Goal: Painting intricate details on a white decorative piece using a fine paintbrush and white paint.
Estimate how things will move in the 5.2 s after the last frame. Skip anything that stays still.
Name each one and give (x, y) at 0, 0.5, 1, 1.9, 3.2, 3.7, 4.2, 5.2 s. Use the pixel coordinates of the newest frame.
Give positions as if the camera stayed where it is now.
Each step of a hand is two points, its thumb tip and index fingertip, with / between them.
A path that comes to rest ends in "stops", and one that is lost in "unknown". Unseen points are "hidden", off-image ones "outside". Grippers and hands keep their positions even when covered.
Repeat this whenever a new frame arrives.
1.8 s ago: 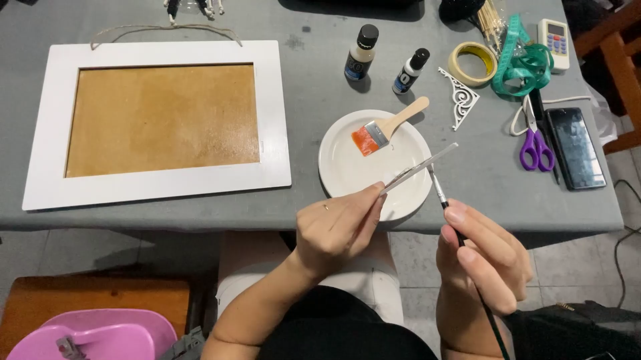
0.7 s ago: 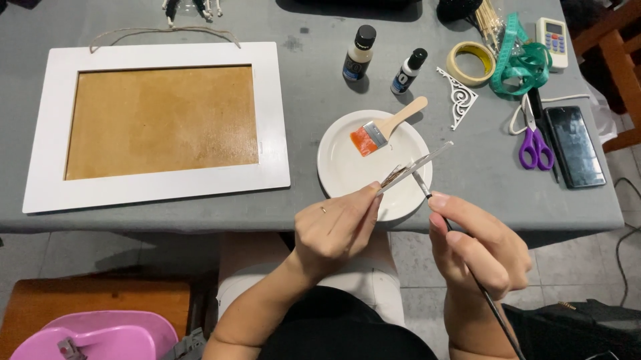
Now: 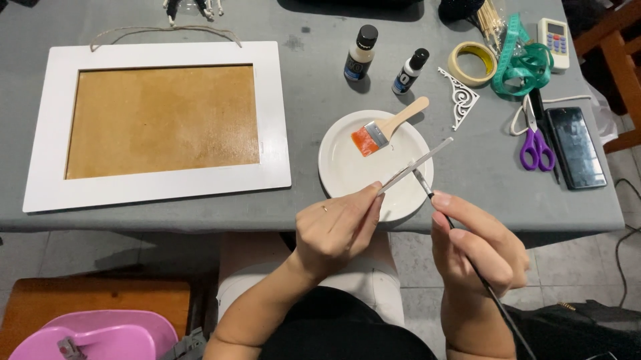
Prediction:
white ornate corner bracket: (406, 171) (364, 152) (357, 157) (360, 165) (381, 176) (392, 172) (394, 171) (399, 174)
fine black paintbrush: (469, 257) (477, 189) (460, 186) (485, 187) (499, 209) (490, 257) (487, 253) (495, 255)
left hand: (377, 197)/(375, 188) (343, 171)/(342, 162) (344, 171)/(342, 161) (346, 186)/(344, 173) (374, 233)/(387, 168) (378, 221)/(392, 165) (381, 222)/(394, 166) (387, 227)/(398, 169)
right hand: (434, 221)/(461, 243) (446, 173)/(462, 181) (432, 179)/(447, 183) (486, 178)/(494, 189) (490, 211)/(507, 203) (457, 237)/(504, 252) (445, 225)/(492, 243) (442, 227)/(493, 239)

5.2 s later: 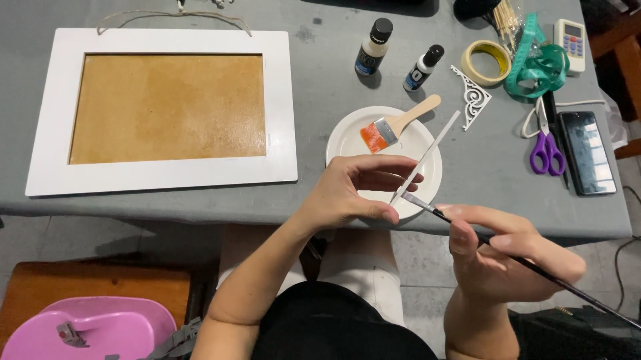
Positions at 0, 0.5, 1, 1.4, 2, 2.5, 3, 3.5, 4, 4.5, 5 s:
fine black paintbrush: (516, 257) (522, 241) (525, 244) (530, 240) (533, 266) (533, 267) (521, 263) (471, 277) (476, 276) (476, 271) (469, 270)
left hand: (401, 224)/(414, 166) (404, 224)/(417, 167) (405, 222)/(418, 167) (405, 221)/(419, 167) (409, 225)/(416, 161) (403, 221)/(418, 163) (403, 218)/(419, 166) (405, 213)/(420, 165) (406, 206)/(418, 163) (408, 195)/(414, 163) (408, 183)/(419, 166)
right hand: (461, 227)/(513, 240) (478, 209)/(529, 234) (480, 211)/(532, 236) (484, 206)/(536, 230) (485, 222)/(539, 250) (485, 231)/(551, 260) (472, 223)/(523, 254) (432, 248)/(476, 275) (440, 249)/(484, 272) (440, 246)/(481, 268) (439, 246)/(475, 268)

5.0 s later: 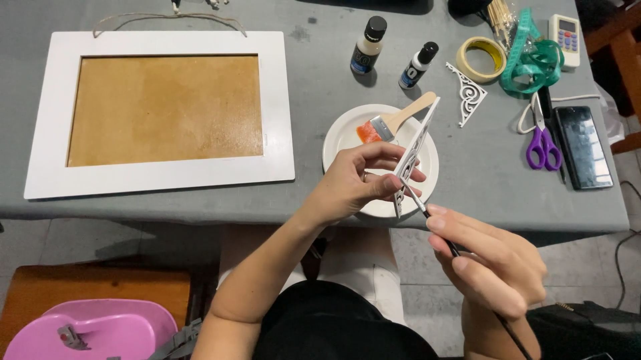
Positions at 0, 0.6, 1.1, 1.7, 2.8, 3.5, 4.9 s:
fine black paintbrush: (464, 266) (461, 267) (459, 267) (461, 268) (522, 232) (509, 254) (514, 267)
left hand: (403, 181)/(414, 164) (404, 177)/(410, 162) (400, 171)/(413, 163) (399, 161)/(416, 168) (399, 157)/(419, 166) (401, 160)/(424, 172) (398, 149)/(425, 163)
right hand: (434, 243)/(470, 265) (433, 243)/(465, 264) (434, 244)/(461, 266) (434, 242)/(464, 265) (488, 215)/(529, 224) (468, 222)/(514, 244) (460, 239)/(508, 252)

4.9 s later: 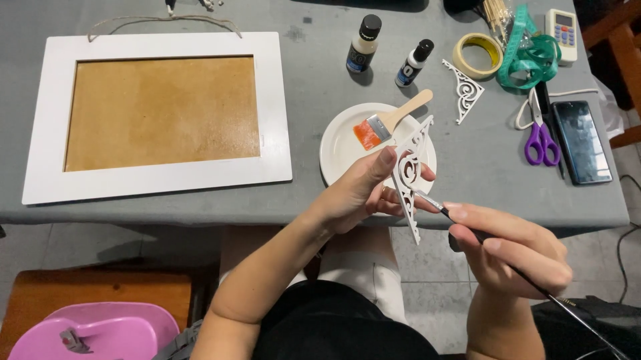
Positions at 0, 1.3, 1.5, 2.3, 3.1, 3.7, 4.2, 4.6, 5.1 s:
white ornate corner bracket: (409, 170) (410, 172) (414, 174) (419, 171) (423, 170) (425, 171) (432, 167) stops
fine black paintbrush: (511, 265) (524, 253) (526, 256) (525, 240) (527, 260) (529, 246) (532, 252) (534, 261) (534, 262)
left hand: (393, 148)/(422, 162) (397, 151)/(425, 169) (400, 152)/(430, 175) (417, 175)/(427, 169) (428, 185)/(420, 174) (432, 186)/(423, 172) (432, 198)/(424, 174) (434, 207)/(429, 177) (432, 208)/(426, 178)
right hand: (456, 237)/(504, 250) (472, 224)/(526, 239) (477, 223)/(529, 242) (476, 225)/(510, 244) (469, 232)/(505, 247) (466, 225)/(495, 248) (466, 231)/(493, 250) (468, 234)/(489, 262) (471, 236)/(504, 247)

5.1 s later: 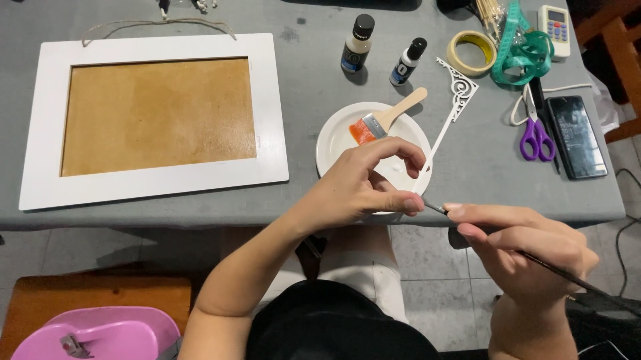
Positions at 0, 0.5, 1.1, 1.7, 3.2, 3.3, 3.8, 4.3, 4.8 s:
white ornate corner bracket: (428, 165) (428, 164) (420, 171) (411, 180) (414, 196) (415, 197) (415, 197) (406, 177) (346, 161)
fine black paintbrush: (526, 255) (523, 264) (522, 261) (526, 219) (552, 201) (552, 205) (547, 195) (533, 204) (485, 172)
left hand: (424, 204)/(418, 175) (424, 203)/(419, 174) (420, 181)/(427, 169) (388, 158)/(430, 176) (395, 183)/(429, 196) (396, 182)/(431, 193) (395, 184)/(433, 193) (391, 157)/(415, 174) (306, 153)/(358, 152)
right hand: (463, 230)/(496, 241) (461, 235)/(488, 253) (462, 238)/(492, 253) (490, 216)/(546, 213) (550, 187)/(594, 196) (546, 193)/(590, 204) (537, 177)/(579, 191) (511, 192)/(568, 201) (450, 163)/(478, 165)

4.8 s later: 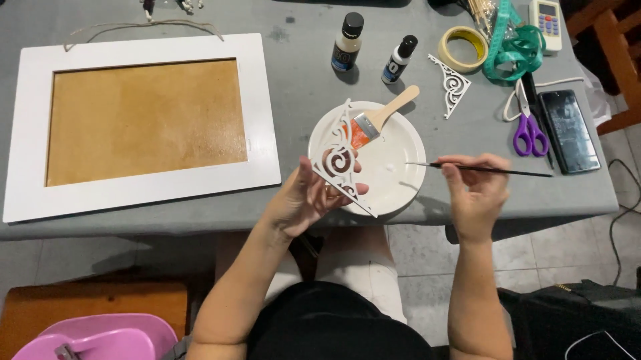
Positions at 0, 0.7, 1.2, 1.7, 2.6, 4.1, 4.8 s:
white ornate corner bracket: (339, 162) (334, 178) (343, 186) (371, 197) (389, 192) (396, 193) (400, 195)
fine black paintbrush: (479, 169) (452, 171) (464, 170) (511, 180) (502, 197) (509, 212) (512, 221)
left hand: (297, 155)/(350, 152) (289, 171)/(349, 170) (298, 173)/(361, 178) (337, 177)/(389, 188) (356, 155)/(413, 197) (371, 172)/(413, 196) (384, 192)/(410, 192)
right hand: (443, 161)/(472, 163) (425, 166)/(442, 173) (437, 162)/(456, 168) (495, 182)/(517, 174) (454, 191)/(499, 193) (465, 198)/(513, 204) (463, 202)/(512, 214)

